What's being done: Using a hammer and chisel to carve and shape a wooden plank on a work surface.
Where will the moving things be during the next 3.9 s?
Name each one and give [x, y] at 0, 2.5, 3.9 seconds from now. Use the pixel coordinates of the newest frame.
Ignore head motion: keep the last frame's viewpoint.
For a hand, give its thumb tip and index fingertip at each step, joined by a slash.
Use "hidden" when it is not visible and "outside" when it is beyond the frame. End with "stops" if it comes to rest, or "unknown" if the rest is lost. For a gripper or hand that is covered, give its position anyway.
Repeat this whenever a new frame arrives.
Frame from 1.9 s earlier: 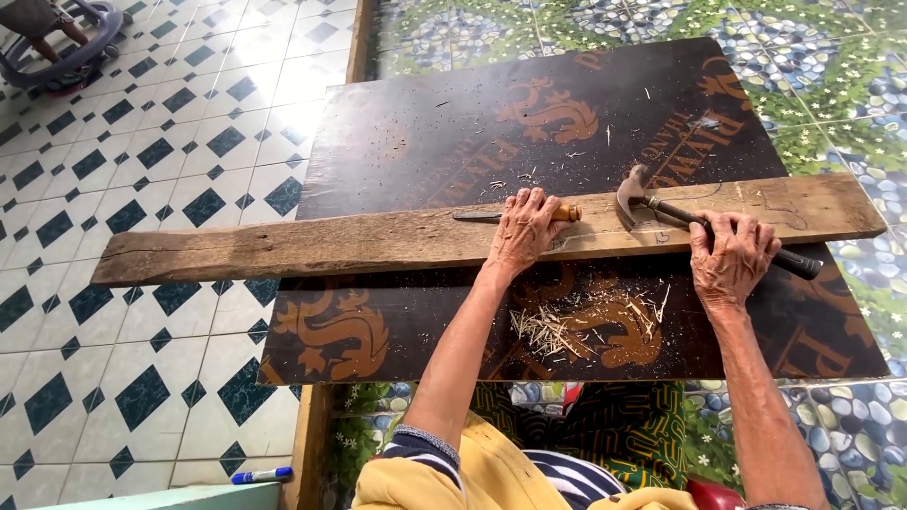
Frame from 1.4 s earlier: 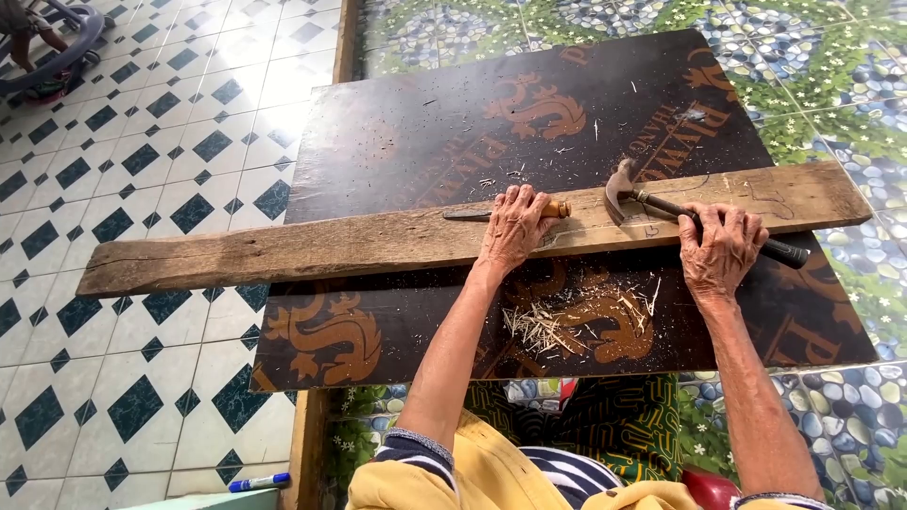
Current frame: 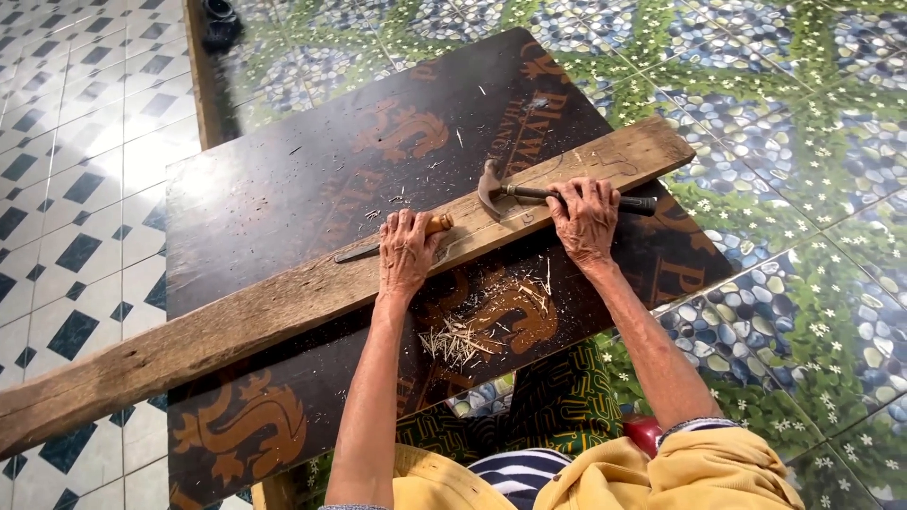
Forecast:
claw hammer with black grip: [564, 197] [537, 188] [564, 199]

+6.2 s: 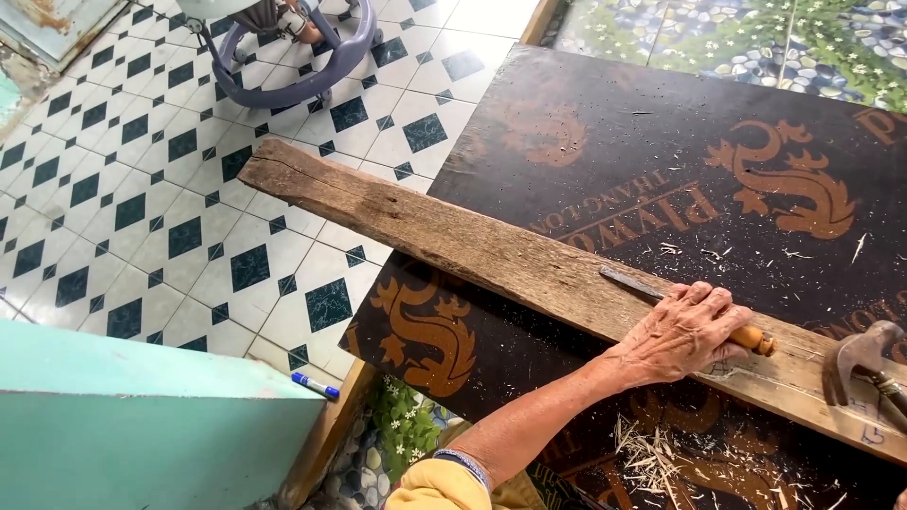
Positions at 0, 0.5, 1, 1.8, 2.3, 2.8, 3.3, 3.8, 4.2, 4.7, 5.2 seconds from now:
chisel with orange wooden handle: [685, 307] [685, 307] [689, 308] [697, 323] stops
left hand: [740, 345]/[741, 319] [743, 344]/[741, 317] [751, 352]/[745, 317] [754, 370]/[760, 334] [750, 368]/[760, 333] [752, 364]/[762, 332] [750, 358]/[758, 332] [754, 359]/[762, 331] stops

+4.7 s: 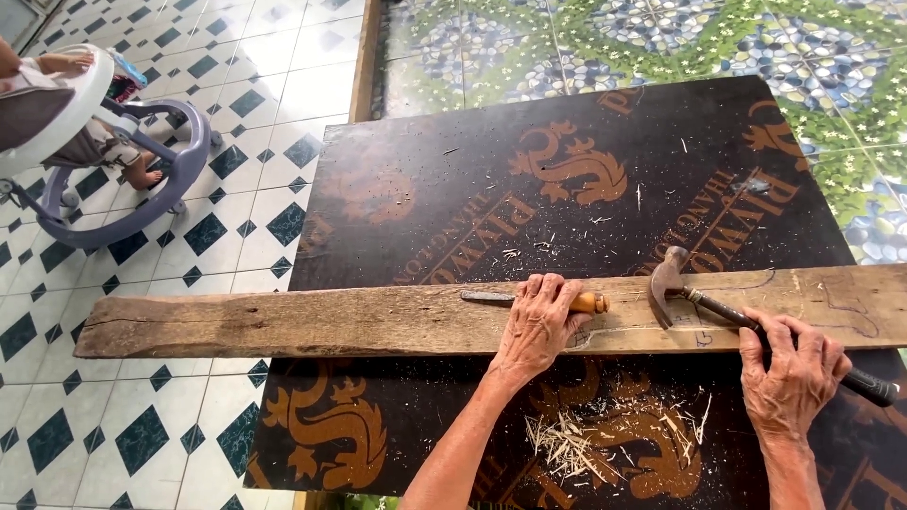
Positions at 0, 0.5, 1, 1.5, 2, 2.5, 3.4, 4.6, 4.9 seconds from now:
chisel with orange wooden handle: [534, 299] [530, 299] [530, 299] [535, 298] [538, 300] [547, 311] [550, 314] [588, 370] [577, 387]
claw hammer with black grip: [764, 330] [757, 326] [752, 323] [761, 327] [764, 327] [759, 326] [743, 318] stops
left hand: [584, 315]/[579, 290] [586, 313]/[576, 286] [585, 315]/[575, 290] [586, 312]/[576, 291] [583, 310]/[583, 285] [594, 329]/[593, 299] [493, 268]/[494, 256] [478, 283]/[474, 285] [480, 285]/[474, 285]
right hand: [746, 328]/[758, 312] [747, 324]/[753, 311] [746, 323]/[753, 310] [751, 323]/[754, 311] [749, 319]/[761, 310] [748, 319]/[755, 311] [562, 325]/[562, 302] [621, 403]/[603, 373] [599, 422]/[585, 386]

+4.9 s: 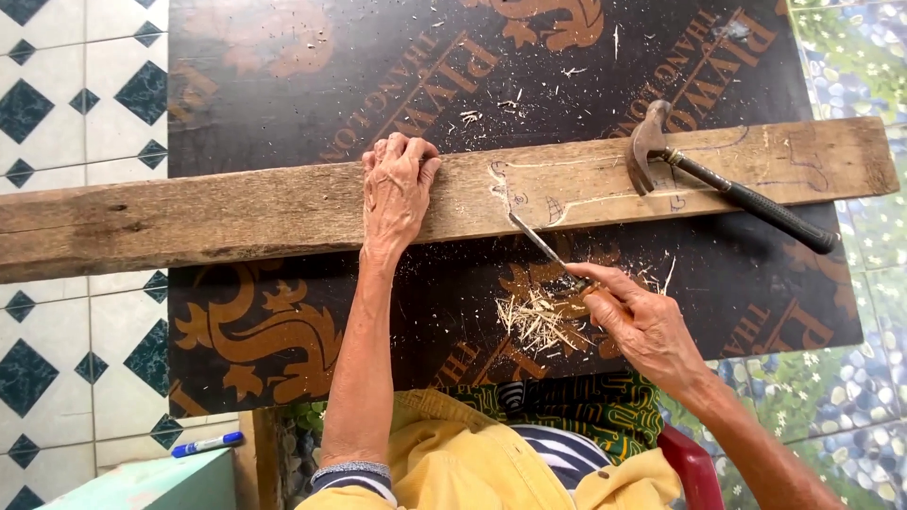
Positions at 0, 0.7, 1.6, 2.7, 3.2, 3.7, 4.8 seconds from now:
chisel with orange wooden handle: [570, 269] [519, 276] [550, 191] [523, 163] [523, 163] [523, 163] [530, 159]
left hand: [440, 160]/[432, 160] [439, 164]/[430, 161] [437, 164]/[433, 160] [429, 153]/[427, 145] [429, 153]/[426, 146] [427, 156]/[426, 147] [503, 155]/[519, 148]
right hand: [588, 302]/[570, 268] [540, 311]/[529, 272] [561, 214]/[569, 178] unknown

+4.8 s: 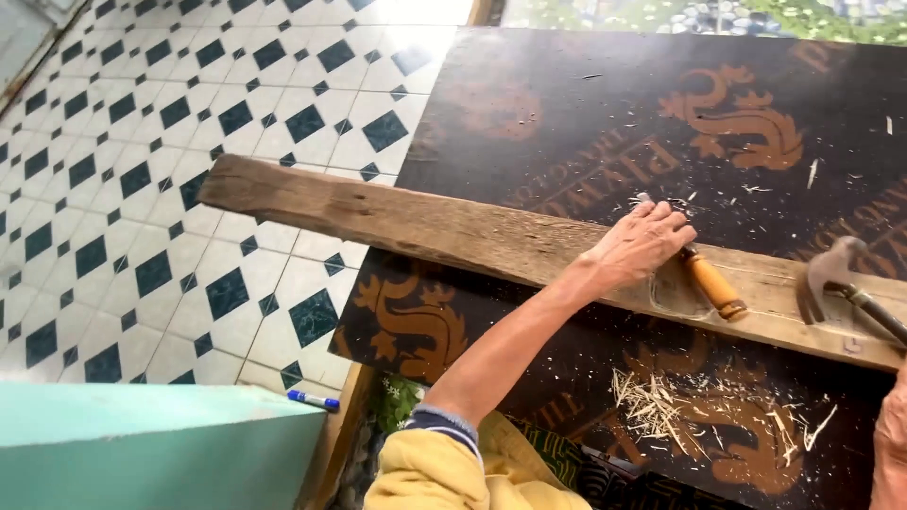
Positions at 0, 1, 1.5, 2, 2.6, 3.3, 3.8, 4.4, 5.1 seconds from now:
chisel with orange wooden handle: [692, 256] [338, 81] [435, 131] [448, 131] [467, 142] [477, 155] stops
claw hammer with black grip: hidden hidden hidden [818, 277] [600, 160] [553, 131] [551, 134] [543, 133] [539, 137]
left hand: [664, 246]/[682, 245] [348, 97]/[358, 97] [434, 152]/[436, 161] [443, 149]/[445, 154] [450, 162]/[450, 157] stops

